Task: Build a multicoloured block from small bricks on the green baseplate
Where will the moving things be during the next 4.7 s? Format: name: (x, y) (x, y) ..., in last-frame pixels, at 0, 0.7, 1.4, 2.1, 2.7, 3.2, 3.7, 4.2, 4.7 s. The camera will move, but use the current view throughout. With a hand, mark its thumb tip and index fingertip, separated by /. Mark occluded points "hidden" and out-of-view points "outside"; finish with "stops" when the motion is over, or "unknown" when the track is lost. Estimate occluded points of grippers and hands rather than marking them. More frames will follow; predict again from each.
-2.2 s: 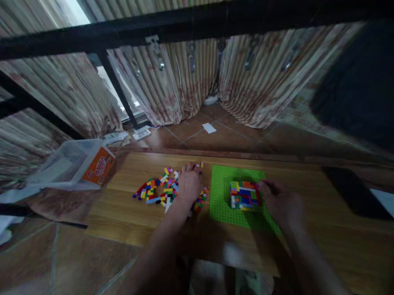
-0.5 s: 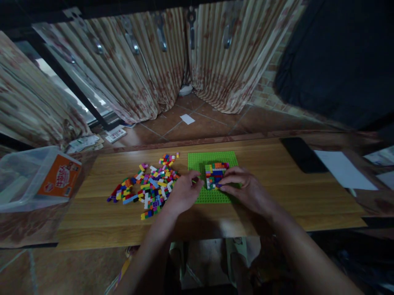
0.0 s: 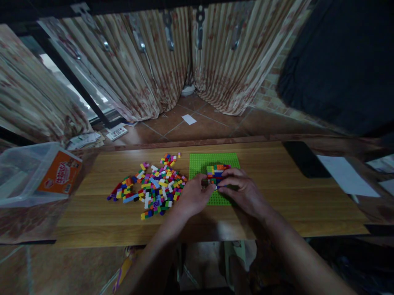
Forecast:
left hand: (214, 184)/(211, 180) (217, 185)/(211, 182) (220, 187)/(212, 186) (225, 185)/(211, 185) (220, 184)/(210, 181) (198, 172)/(198, 170) (161, 159)/(163, 155) (120, 160)/(124, 160) (109, 161)/(113, 160)
right hand: (219, 189)/(218, 188) (220, 189)/(217, 190) (221, 193)/(219, 189) (220, 191)/(219, 189) (236, 180)/(231, 177) (240, 172)/(234, 173) (192, 196)/(184, 197) (180, 201)/(176, 201) (164, 205)/(161, 203)

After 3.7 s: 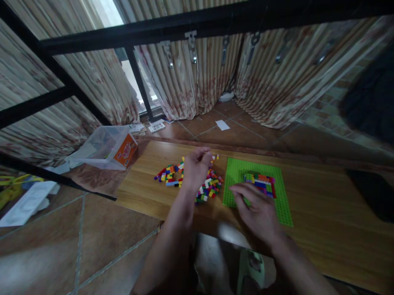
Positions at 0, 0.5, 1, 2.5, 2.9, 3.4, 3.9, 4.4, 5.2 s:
left hand: (212, 153)/(212, 151) (182, 147)/(183, 148) (174, 146)/(174, 146) (175, 146)/(174, 146) (179, 147)/(177, 145) (177, 147)/(175, 147) (173, 148)/(174, 149) (176, 148)/(176, 149) (235, 174)/(237, 174)
right hand: (236, 194)/(227, 192) (215, 197)/(211, 196) (201, 195)/(198, 193) (192, 189)/(193, 188) (197, 190)/(199, 188) (201, 190)/(200, 189) (207, 191)/(200, 194) (199, 202)/(197, 203) (268, 197)/(261, 195)

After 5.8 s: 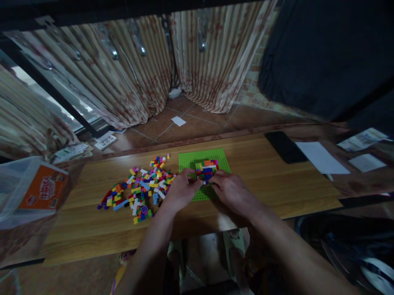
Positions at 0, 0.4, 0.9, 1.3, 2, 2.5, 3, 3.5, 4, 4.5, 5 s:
left hand: (203, 181)/(199, 174) (201, 182)/(198, 175) (206, 181)/(198, 174) (206, 181)/(197, 173) (183, 165)/(179, 161) (129, 158)/(132, 158) (90, 164)/(94, 165) (73, 171)/(77, 171) (69, 173)/(75, 172) (72, 173)/(75, 172) (136, 166)/(141, 169)
right hand: (214, 184)/(208, 186) (209, 184)/(203, 179) (210, 182)/(201, 174) (211, 183)/(201, 174) (227, 163)/(224, 160) (187, 201)/(182, 203) (167, 216)/(165, 222) (165, 207)/(165, 212) (153, 202)/(143, 202) (142, 201)/(138, 203) (161, 197)/(161, 195)

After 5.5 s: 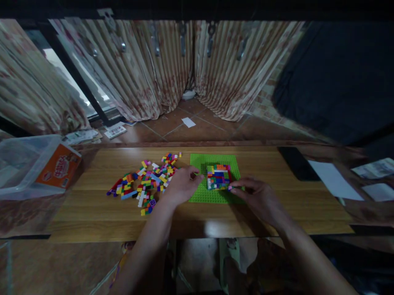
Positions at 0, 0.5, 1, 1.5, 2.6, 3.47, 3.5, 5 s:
green baseplate with multicoloured block: (215, 178) (215, 178) (215, 178) (215, 178) (225, 179) (227, 188) stops
left hand: (203, 175)/(203, 178) (213, 181)/(210, 183) (224, 185)/(208, 181) (222, 183)/(208, 176) (227, 197)/(229, 194) (219, 193)/(220, 177) (219, 193)/(219, 177) (168, 158)/(167, 151)
right hand: (231, 189)/(229, 188) (225, 187)/(222, 186) (225, 186)/(221, 188) (232, 182)/(228, 174) (244, 164)/(237, 172) (247, 162)/(240, 172) (247, 163)/(239, 172) (189, 200)/(184, 198)

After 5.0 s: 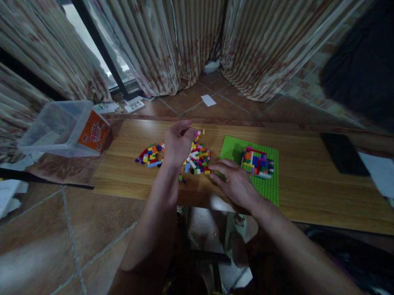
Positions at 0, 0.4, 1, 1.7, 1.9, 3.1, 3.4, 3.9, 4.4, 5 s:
small yellow brick: (207, 172) (206, 173) (232, 162) (268, 145) (286, 146) (263, 155) (259, 154) (253, 146) (252, 148) (246, 147)
small red brick: hidden hidden (209, 164) (261, 145) (281, 144) (259, 153) (254, 152) hidden hidden (246, 149)
left hand: (195, 131)/(193, 124) (200, 131)/(199, 127) (204, 133)/(204, 130) (234, 156)/(236, 152) (237, 159)/(237, 155) (241, 168)/(244, 158) (241, 167)/(242, 158) (242, 162)/(240, 151) (245, 165)/(243, 154) (245, 167)/(244, 156)
right hand: (212, 175)/(206, 173) (207, 176)/(202, 176) (213, 168)/(207, 157) (268, 146)/(263, 143) (286, 147)/(282, 142) (264, 157)/(258, 154) (262, 154)/(256, 155) (258, 144)/(251, 146) (258, 146)/(250, 147) (255, 147)/(249, 147)

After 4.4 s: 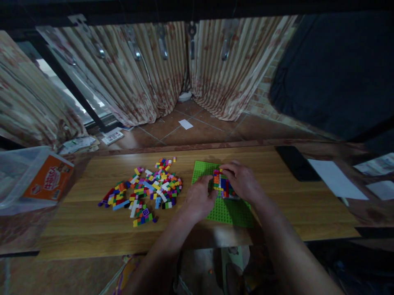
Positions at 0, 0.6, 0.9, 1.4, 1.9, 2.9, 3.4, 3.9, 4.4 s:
green baseplate with multicoloured block: (222, 192) (222, 192) (222, 192) (220, 191) (211, 190) stops
small yellow brick: (221, 170) (215, 170) (213, 170) (208, 170) stops
small red brick: hidden (217, 172) (216, 172) (204, 172) stops
left hand: (215, 190)/(213, 178) (216, 193)/(215, 180) (217, 193)/(215, 180) (216, 194)/(215, 181) (207, 194)/(206, 182) (174, 186)/(179, 184) (174, 185)/(178, 186) (174, 188)/(179, 189) (177, 185)/(178, 187)
right hand: (224, 169)/(218, 171) (222, 170)/(218, 171) (221, 171)/(217, 171) (235, 163)/(230, 160) (235, 161)/(224, 164) (232, 159)/(229, 163) (226, 161)/(225, 164) (228, 160)/(227, 163) (231, 158)/(228, 163)

